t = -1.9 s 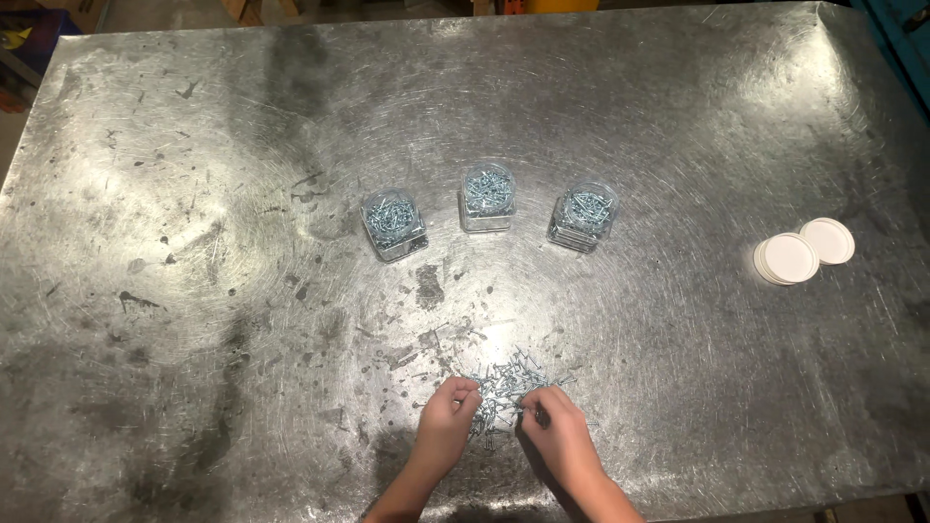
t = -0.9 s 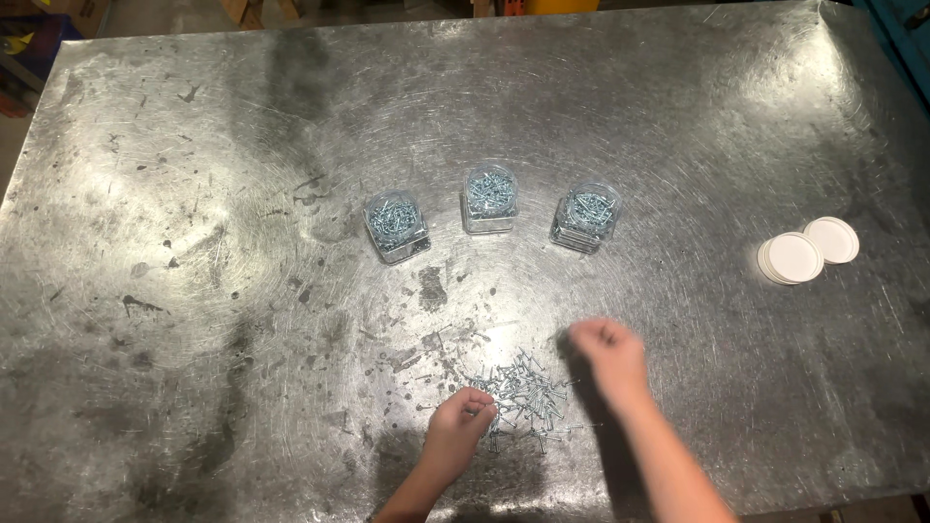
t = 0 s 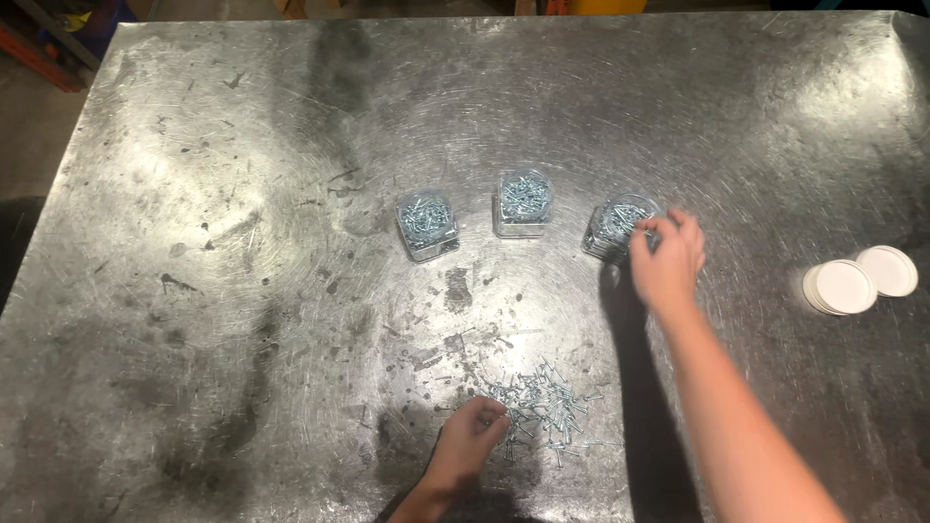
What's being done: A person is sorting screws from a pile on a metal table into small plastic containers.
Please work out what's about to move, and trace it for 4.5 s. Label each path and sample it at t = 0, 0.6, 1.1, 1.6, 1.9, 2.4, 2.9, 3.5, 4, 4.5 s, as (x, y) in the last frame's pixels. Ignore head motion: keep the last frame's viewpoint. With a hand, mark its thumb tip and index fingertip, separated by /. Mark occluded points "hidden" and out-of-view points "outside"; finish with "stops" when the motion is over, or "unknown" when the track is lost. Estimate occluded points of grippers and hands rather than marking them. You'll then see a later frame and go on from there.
small silver screw: hidden (541, 431) (544, 431) (541, 432) (541, 430) (648, 259) (645, 222) hidden hidden hidden
left hand: (507, 420)/(506, 417) (541, 427)/(537, 426) (544, 429)/(542, 435) (539, 430)/(538, 435) (533, 425)/(533, 420) (516, 412)/(517, 421) (502, 405)/(504, 411) (484, 383)/(489, 406) (472, 354)/(495, 339) (521, 396)/(524, 391)
right hand: (638, 235)/(634, 233) (542, 435)/(536, 458) (545, 439)/(545, 450) (546, 434)/(543, 448) (544, 433)/(539, 437) (654, 257)/(650, 255) (653, 223)/(648, 226) (581, 414)/(576, 399) (546, 447)/(536, 446) (530, 420)/(525, 414)

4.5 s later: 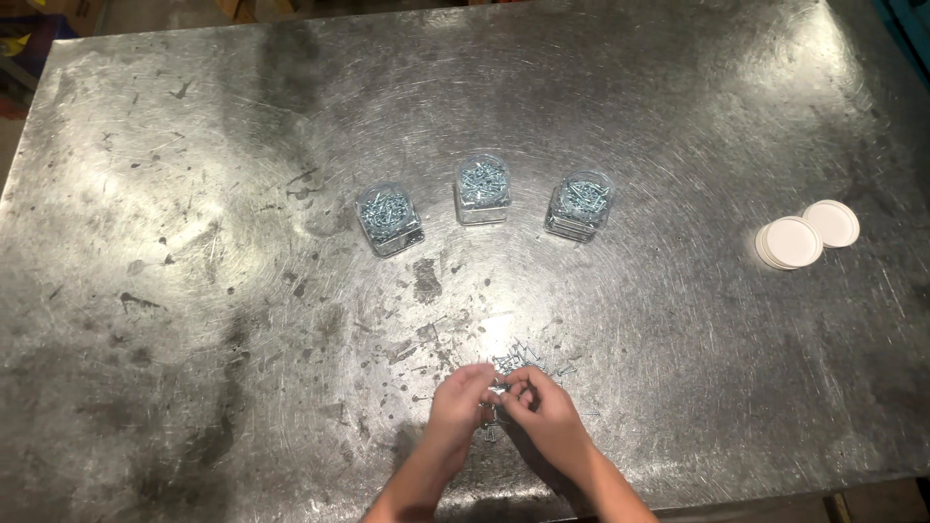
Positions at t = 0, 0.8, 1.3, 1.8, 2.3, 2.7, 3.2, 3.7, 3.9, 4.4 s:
small silver screw: (497, 388) (422, 324) (375, 199) hidden hidden hidden hidden hidden hidden hidden
small silver screw: hidden hidden hidden hidden hidden (500, 402) (494, 399) (493, 393) (487, 389) (379, 217)
left hand: (495, 375)/(498, 371) (420, 319)/(422, 325) (358, 201)/(366, 202) (396, 318)/(402, 333) (459, 400)/(464, 395) (496, 409)/(500, 411) (488, 408)/(488, 418) (486, 402)/(491, 401) (486, 394)/(489, 393) (378, 222)/(381, 221)
right hand: (505, 398)/(500, 393) (505, 401)/(498, 385) (521, 405)/(516, 391) (513, 408)/(519, 384) (512, 407)/(518, 400) (503, 407)/(506, 399) (502, 405)/(498, 393) (498, 401)/(499, 385) (490, 399)/(487, 391) (514, 397)/(508, 386)

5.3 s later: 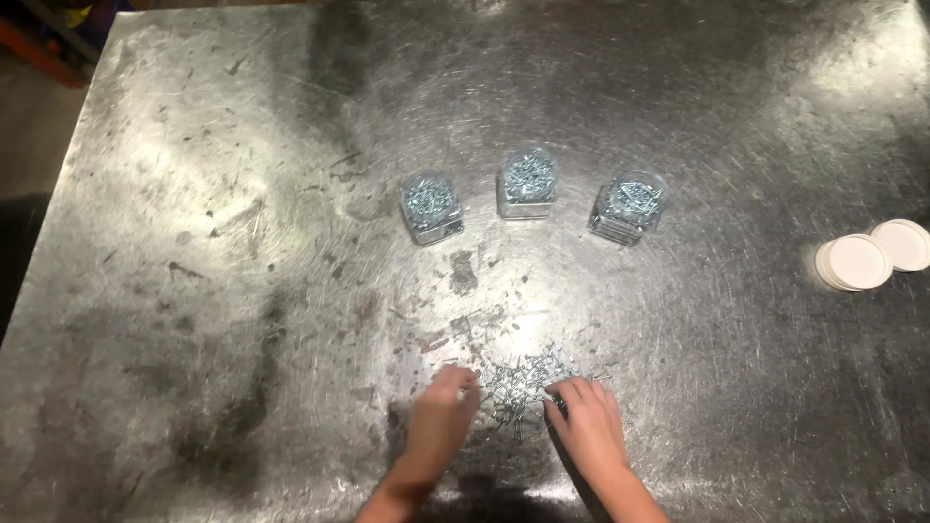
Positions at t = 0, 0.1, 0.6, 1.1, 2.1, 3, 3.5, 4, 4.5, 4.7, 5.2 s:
left hand: (472, 388)/(477, 381) (483, 403)/(485, 398) (503, 407)/(503, 405) (506, 406)/(510, 402) (509, 320)/(511, 320) (509, 207)/(509, 212) (483, 394)/(495, 389) (500, 378)/(500, 377) (495, 376)/(499, 380) (498, 368)/(504, 363) (519, 383)/(524, 380)
right hand: (547, 407)/(548, 393) (548, 408)/(548, 402) (552, 409)/(550, 395) (547, 416)/(548, 410) (558, 381)/(550, 370) (566, 398)/(567, 384) (567, 392)/(567, 385) (564, 397)/(566, 392) (566, 402)/(562, 387) (568, 401)/(561, 389) (531, 387)/(525, 386)

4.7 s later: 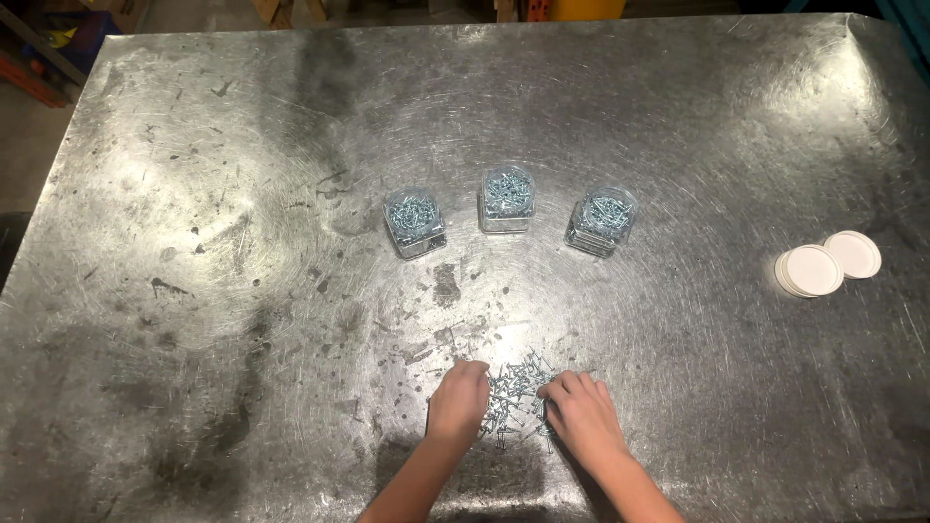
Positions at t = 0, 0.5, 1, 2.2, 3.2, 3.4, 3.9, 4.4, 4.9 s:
small silver screw: hidden hidden hidden hidden hidden hidden (528, 400) (529, 404) (607, 338)
left hand: (480, 376)/(486, 371) (499, 388)/(504, 386) (498, 373)/(495, 375) (480, 304)/(482, 327) (491, 401)/(491, 413) (494, 399)/(495, 412) (525, 402)/(536, 413) (531, 412)/(531, 421) (520, 417)/(522, 412)
right hand: (548, 407)/(542, 396) (511, 393)/(505, 392) (522, 394)/(517, 384) (531, 411)/(530, 415) (532, 403)/(532, 399) (537, 402)/(536, 397) (533, 404)/(525, 413) (531, 409)/(523, 408) (608, 332)/(603, 337)

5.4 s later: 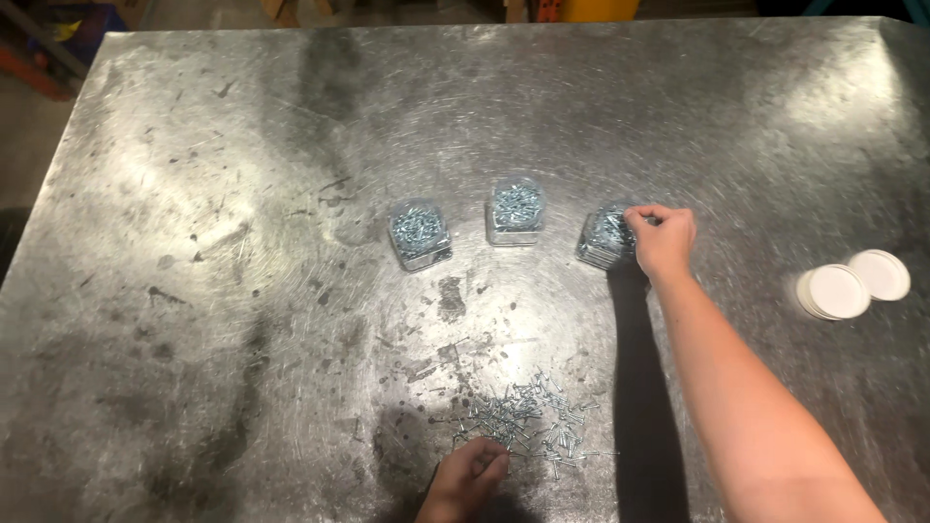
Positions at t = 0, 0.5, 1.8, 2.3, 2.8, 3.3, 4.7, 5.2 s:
small silver screw: hidden hidden (528, 425) (533, 432) (594, 358) (640, 232) hidden hidden
left hand: (503, 461)/(505, 462) (500, 433)/(502, 436) (526, 433)/(524, 442) (531, 435)/(535, 440) (519, 422)/(523, 437) (500, 430)/(503, 444) (502, 437)/(508, 447) (518, 439)/(523, 439)
right hand: (630, 211)/(628, 212) (568, 401)/(564, 391) (532, 429)/(526, 434) (528, 440)/(527, 445) (599, 352)/(590, 356) (641, 228)/(646, 241) (575, 426)/(579, 421) (557, 432)/(552, 431)

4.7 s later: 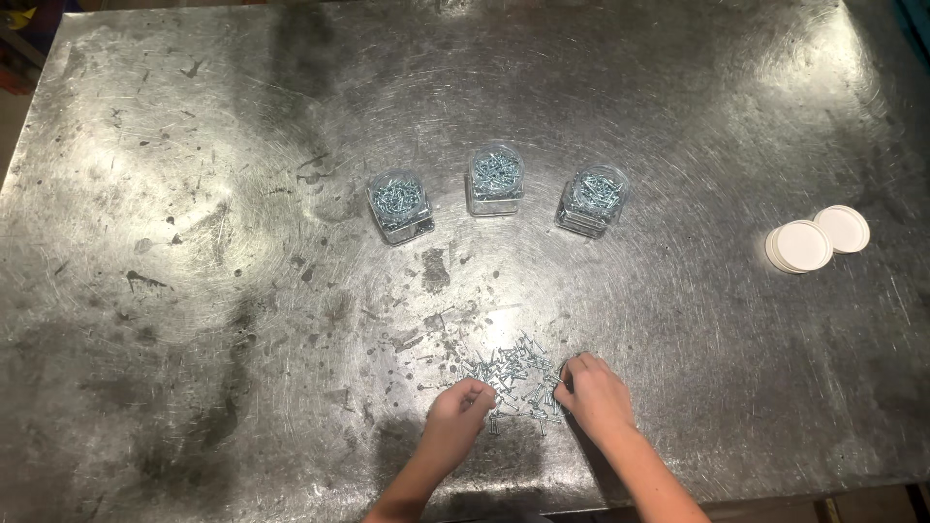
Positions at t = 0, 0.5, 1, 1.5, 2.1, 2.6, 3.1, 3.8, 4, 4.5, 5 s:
small silver screw: hidden (543, 390) (525, 384) (576, 322) (606, 194) hidden hidden hidden hidden hidden hidden
small silver screw: hidden hidden hidden hidden hidden hidden (513, 379) (512, 396) (504, 395) (380, 204) hidden
left hand: (490, 396)/(496, 405) (506, 397)/(511, 398) (503, 391)/(504, 396) (493, 393)/(500, 397) (488, 382)/(491, 388) (487, 377)/(490, 385) (513, 384)/(516, 393) (513, 401)/(513, 398) (503, 402)/(502, 401) (377, 209)/(385, 222) (373, 198)/(383, 182)
right hand: (561, 387)/(565, 382) (543, 391)/(538, 391) (525, 396)/(521, 382) (581, 332)/(576, 322) (608, 188)/(610, 193) (619, 212)/(614, 210) (522, 387)/(509, 377) (519, 395)/(516, 403) (509, 395)/(506, 407) (512, 402)/(504, 385) (500, 410)/(499, 384)

